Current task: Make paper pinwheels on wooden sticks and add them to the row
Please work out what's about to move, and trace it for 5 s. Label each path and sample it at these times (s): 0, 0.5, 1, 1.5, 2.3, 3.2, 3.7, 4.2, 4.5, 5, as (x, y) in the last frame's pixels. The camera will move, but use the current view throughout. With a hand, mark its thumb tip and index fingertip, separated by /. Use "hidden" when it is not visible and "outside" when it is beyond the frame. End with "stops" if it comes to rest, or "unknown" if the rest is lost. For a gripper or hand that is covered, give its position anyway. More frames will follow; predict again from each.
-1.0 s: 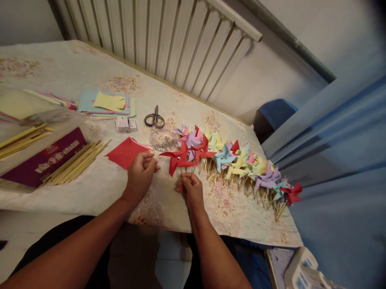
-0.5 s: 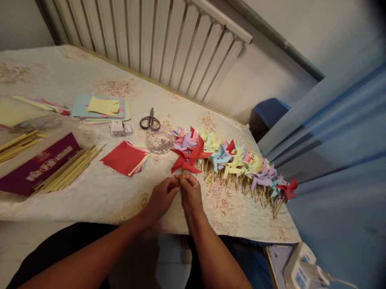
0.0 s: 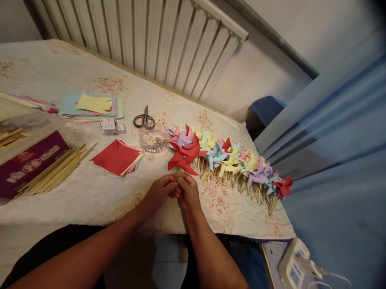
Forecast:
red paper pinwheel on wooden stick: (183, 158) (187, 164) (186, 165) (191, 171) (190, 171) (190, 170) (188, 169) (182, 164) (185, 166) (181, 167)
left hand: (179, 184)/(179, 187) (182, 187)/(180, 192) (178, 178)/(177, 184) (180, 181)/(180, 187) (180, 181)/(179, 187) (181, 183)/(179, 187) (180, 183)/(179, 187) (179, 180)/(176, 188) (180, 185)/(177, 189) (164, 166)/(161, 169)
right hand: (178, 177)/(176, 178) (181, 174)/(175, 177) (183, 176)/(182, 176) (193, 174)/(194, 176) (192, 174)/(194, 177) (192, 173)/(192, 177) (193, 172)/(192, 175) (178, 180)/(176, 180) (178, 178)/(179, 184) (178, 180)/(176, 185)

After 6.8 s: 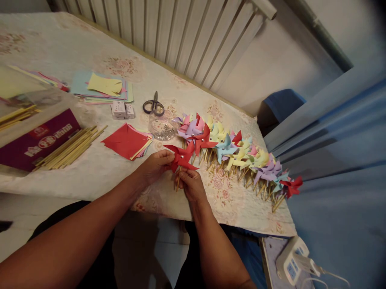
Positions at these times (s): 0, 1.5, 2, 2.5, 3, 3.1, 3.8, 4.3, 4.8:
red paper pinwheel on wooden stick: (182, 159) (181, 158) (186, 157) (197, 152) (196, 153) (196, 152) (193, 151) stops
left hand: (178, 157)/(174, 160) (177, 155)/(174, 160) (174, 151)/(176, 158) (184, 173)/(182, 173) (189, 181)/(184, 181) (188, 181)/(183, 181) (185, 179)/(182, 178) stops
right hand: (178, 172)/(177, 175) (179, 172)/(176, 174) (182, 170)/(180, 172) (191, 166)/(189, 166) (189, 167)/(188, 167) (188, 167)/(187, 167) (184, 169)/(186, 168) stops

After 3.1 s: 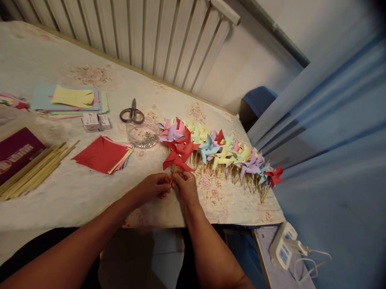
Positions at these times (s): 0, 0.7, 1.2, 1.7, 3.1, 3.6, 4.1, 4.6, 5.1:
red paper pinwheel on wooden stick: (179, 157) (176, 156) (174, 156) (174, 156) (171, 157) (176, 159) (207, 169) (216, 171) (218, 171)
right hand: (172, 173)/(171, 173) (167, 176)/(170, 175) (166, 176)/(169, 177) (167, 177)/(169, 177) (165, 178)/(167, 176) (171, 179)/(172, 177) (202, 189)/(200, 187) (212, 189)/(210, 188) (213, 189)/(211, 189)

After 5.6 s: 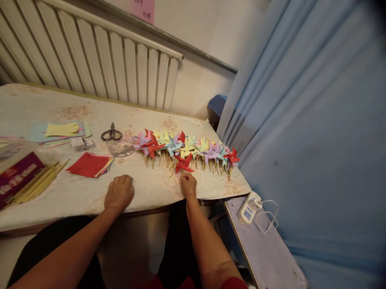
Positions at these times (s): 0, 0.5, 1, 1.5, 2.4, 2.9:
red paper pinwheel on wooden stick: (183, 165) (183, 165) (186, 162) (191, 157) (191, 153) (192, 153)
right hand: (183, 177)/(181, 179) (182, 178)/(181, 179) (185, 176)/(182, 177) (189, 170)/(186, 170) (190, 166)/(187, 165) (191, 165)/(188, 164)

